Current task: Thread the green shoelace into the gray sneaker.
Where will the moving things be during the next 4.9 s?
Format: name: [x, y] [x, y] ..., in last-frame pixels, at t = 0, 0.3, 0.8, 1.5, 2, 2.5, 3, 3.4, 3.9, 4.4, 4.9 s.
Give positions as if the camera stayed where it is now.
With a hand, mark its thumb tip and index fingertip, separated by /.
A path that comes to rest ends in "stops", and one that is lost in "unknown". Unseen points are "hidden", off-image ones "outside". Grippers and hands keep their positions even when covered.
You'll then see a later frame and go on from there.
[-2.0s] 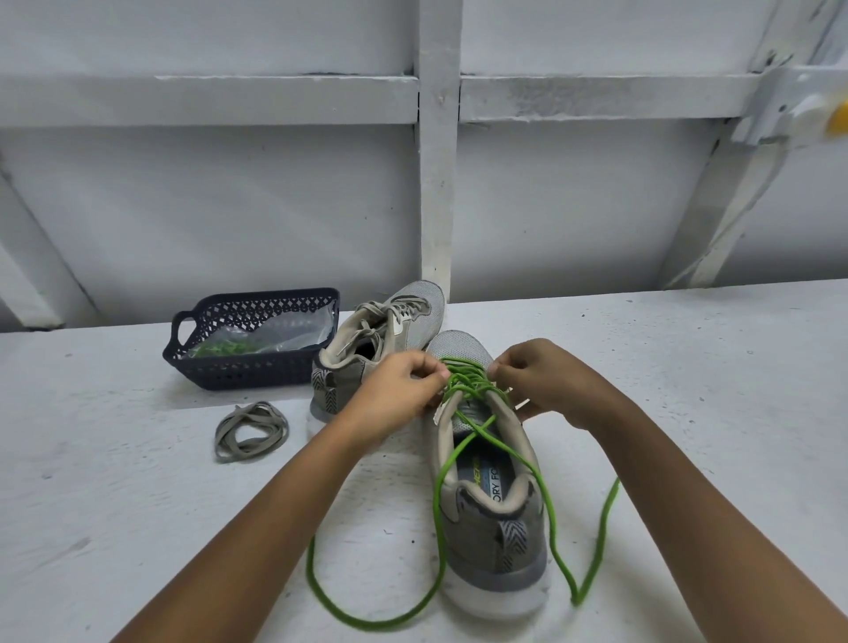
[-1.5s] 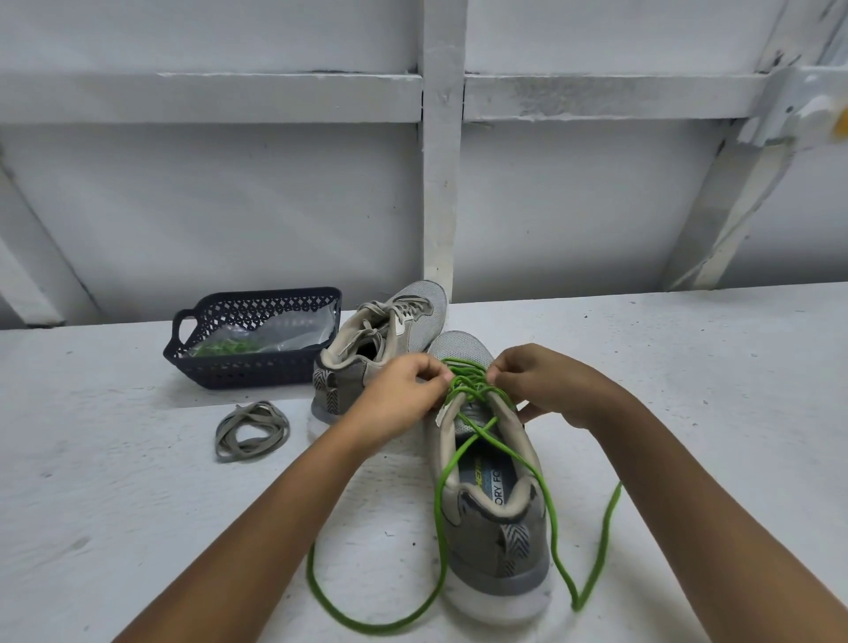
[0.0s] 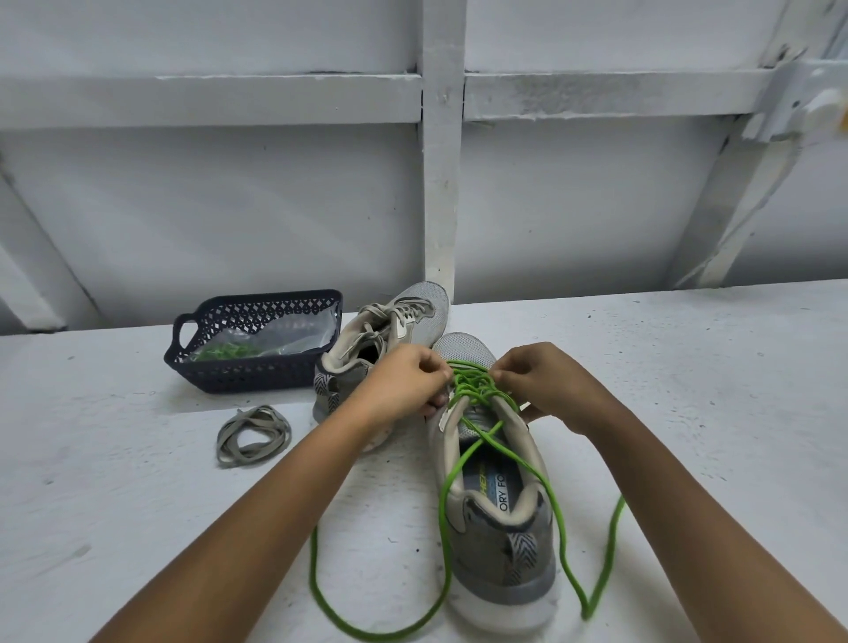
green shoelace: [476, 395] [477, 395] [477, 395] [475, 394] [475, 393] [474, 393] [485, 415] [485, 408] stops
left hand: [447, 372]/[455, 380] [452, 376]/[461, 375] [435, 356]/[448, 364] [439, 350]/[439, 353] [433, 357]/[442, 364] [434, 356]/[437, 364] [501, 430]/[482, 404] [485, 416]/[484, 426] [491, 411]/[490, 411] [486, 414]/[489, 402] [482, 411]/[483, 408]
right hand: [495, 373]/[489, 384] [497, 378]/[488, 390] [497, 364]/[491, 375] [489, 361]/[488, 367] [496, 367]/[484, 370] [489, 356]/[487, 362] [491, 423]/[505, 430] [501, 415]/[501, 423] [479, 413]/[476, 399] [475, 423]/[472, 428] [493, 396]/[501, 394]

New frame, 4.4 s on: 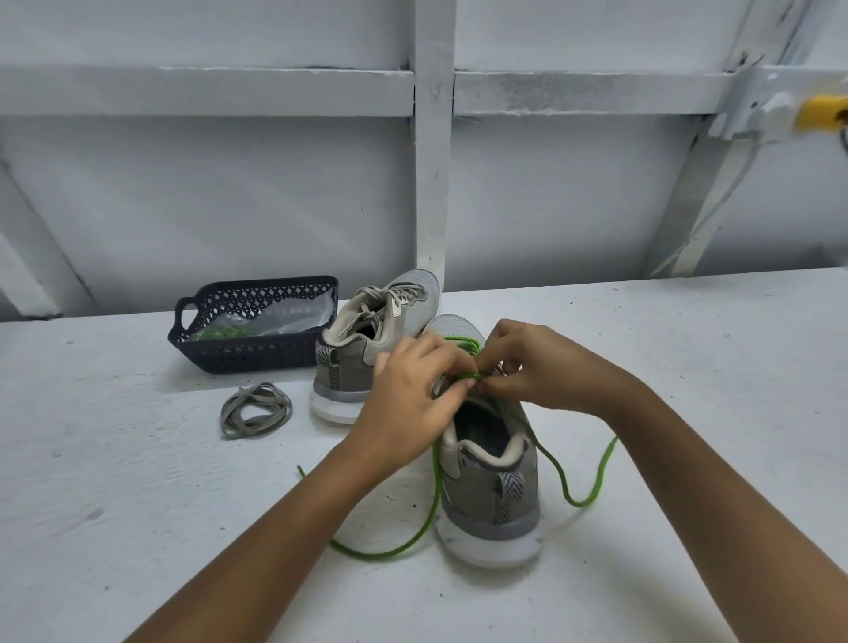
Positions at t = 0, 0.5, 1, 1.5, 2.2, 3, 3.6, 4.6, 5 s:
left hand: [477, 376]/[480, 367] [474, 374]/[474, 373] [474, 373]/[471, 367] [472, 377]/[469, 369] [448, 374]/[426, 403] [461, 342]/[489, 318] [478, 369]/[463, 319] [474, 362]/[477, 360] [465, 356]/[452, 358]
right hand: [467, 388]/[464, 391] [483, 364]/[490, 359] [507, 295]/[494, 289] [496, 364]/[471, 353] [512, 361]/[529, 384] [506, 341]/[476, 311] [484, 343]/[469, 345] [473, 325]/[481, 344] [487, 313]/[499, 355]

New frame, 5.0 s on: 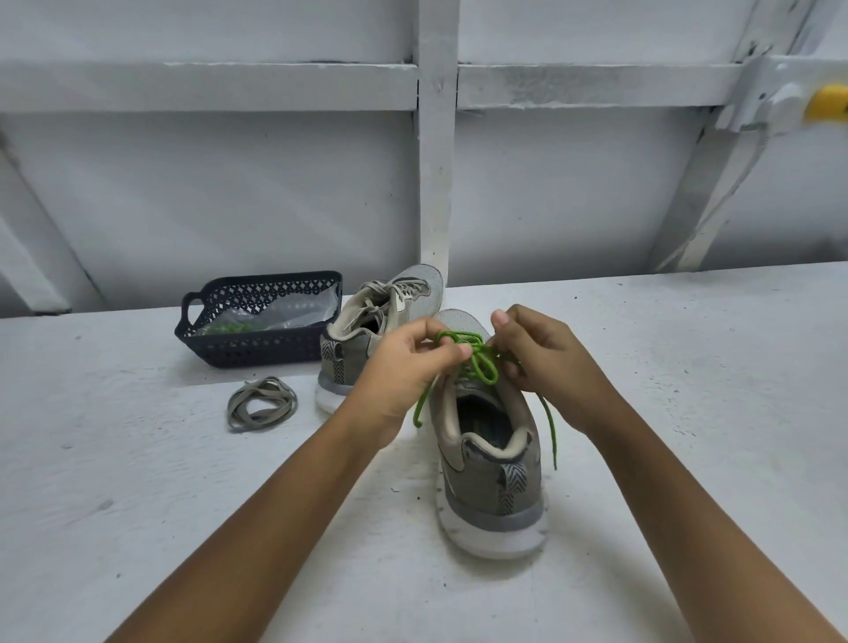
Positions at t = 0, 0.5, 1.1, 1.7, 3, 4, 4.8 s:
gray sneaker with green lace: [486, 436] [486, 436] [486, 436] [486, 436] [486, 436] [485, 436] [498, 386]
green shoelace: [476, 357] [466, 352] [468, 360] [467, 358] [486, 368] [475, 378] [485, 288]
left hand: [469, 350]/[456, 351] [429, 341]/[421, 345] [412, 361]/[417, 372] [389, 361]/[402, 363] [473, 362]/[470, 360] [475, 409]/[453, 357] [475, 373]/[491, 331]
right hand: [490, 306]/[502, 349] [519, 347]/[516, 363] [536, 361]/[535, 377] [538, 355]/[533, 361] [518, 356]/[511, 374] [482, 402]/[499, 449] [482, 425]/[501, 381]

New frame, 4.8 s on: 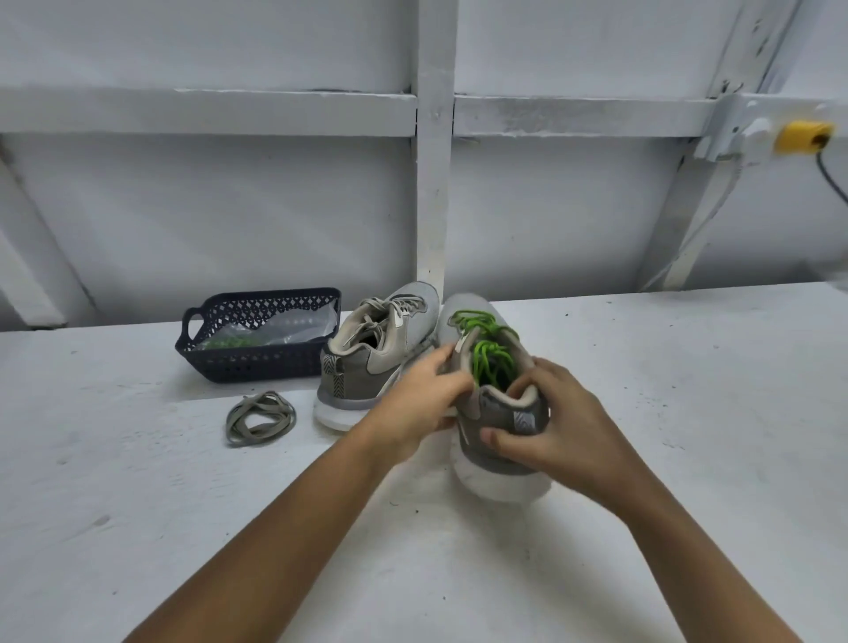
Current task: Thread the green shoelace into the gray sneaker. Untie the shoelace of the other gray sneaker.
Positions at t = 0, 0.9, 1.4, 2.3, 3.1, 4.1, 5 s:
gray sneaker with green lace: [494, 399] [487, 341] [481, 334] stops
gray sneaker with gray lace: [375, 355] [378, 347] [372, 356] [389, 436] stops
flat gray sneaker shoelace: [396, 308] [396, 308] [392, 308] [390, 372] [377, 379] [394, 375] [386, 369]
left hand: [473, 386]/[487, 346] [371, 294]/[384, 291] [366, 305]/[349, 316] [382, 376]/[379, 386] [341, 354]/[365, 349] [382, 392]/[376, 390] [302, 350]/[342, 375]
right hand: [480, 437]/[498, 394] [459, 312]/[477, 283] [379, 328]/[409, 314] [412, 400]/[419, 380] [409, 389]/[396, 364] [454, 347]/[445, 362] [494, 345]/[468, 355]

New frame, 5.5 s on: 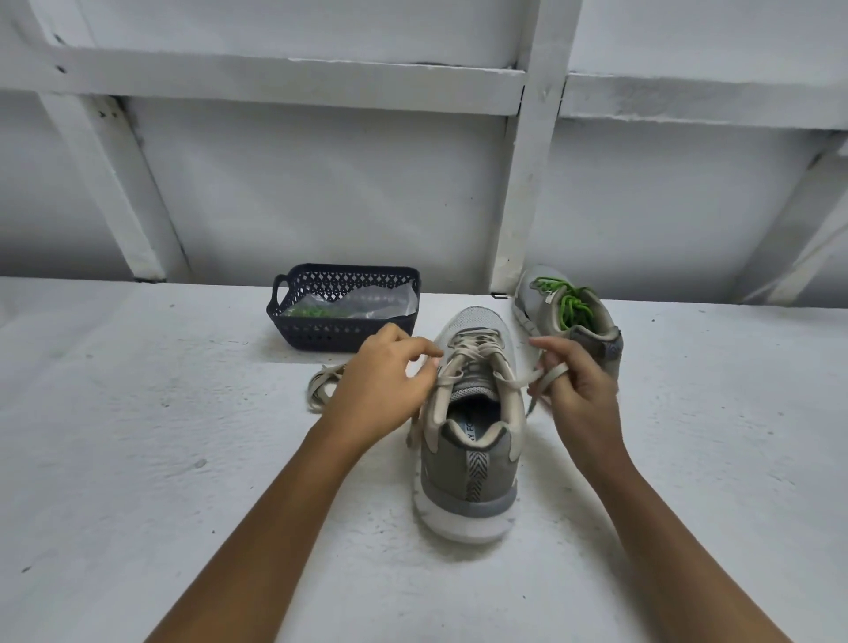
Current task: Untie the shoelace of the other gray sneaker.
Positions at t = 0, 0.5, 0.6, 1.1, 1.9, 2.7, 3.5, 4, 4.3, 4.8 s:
left hand: [436, 354]/[444, 348] [440, 335]/[446, 345] [441, 334]/[447, 344] [440, 342]/[450, 352] [456, 389]/[453, 355] [461, 388]/[460, 357] [449, 386]/[456, 357] [450, 387]/[455, 358] [466, 379]/[455, 354] [425, 317]/[438, 337]
right hand: [548, 359]/[529, 341] [538, 399]/[504, 366] [539, 395]/[509, 370] [533, 426]/[521, 399] [508, 329]/[511, 337] [504, 359]/[506, 367] [536, 318]/[529, 339] [530, 331]/[525, 354] [549, 328]/[541, 333] [490, 376]/[492, 370]

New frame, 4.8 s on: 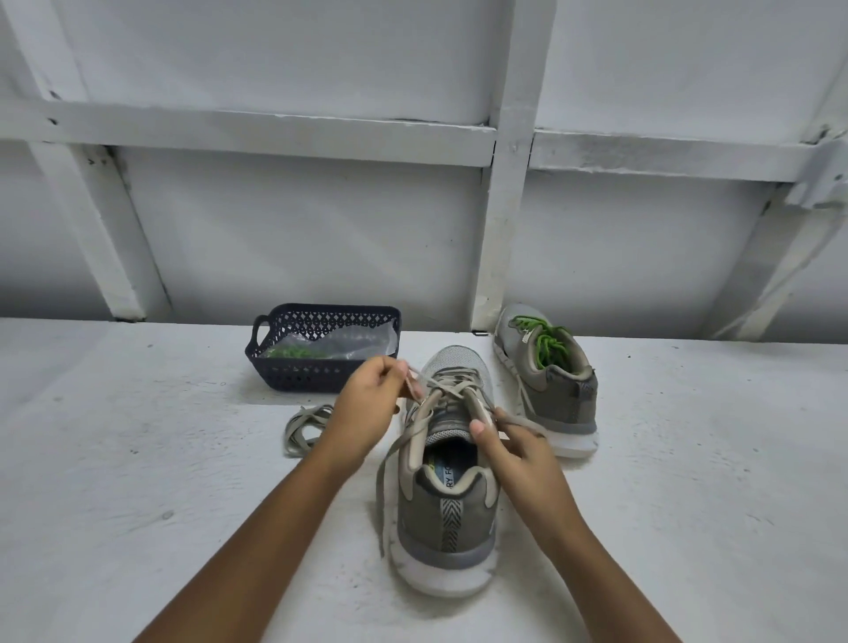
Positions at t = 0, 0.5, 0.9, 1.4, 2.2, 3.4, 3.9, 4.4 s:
flat gray sneaker shoelace: [447, 391] [448, 392] [444, 392] [446, 394] [451, 394] [455, 400] [455, 398] [464, 391]
left hand: [401, 360]/[414, 379] [432, 392]/[435, 395] [424, 393]/[422, 399] [391, 369]/[394, 358] [399, 391]/[415, 372] [432, 443]/[437, 402] stops
right hand: [465, 419]/[469, 412] [473, 422]/[460, 420] [477, 422]/[462, 415] [477, 423]/[466, 416] [501, 394]/[511, 431] [478, 366]/[483, 384] [484, 373]/[486, 389] [505, 347]/[500, 367]

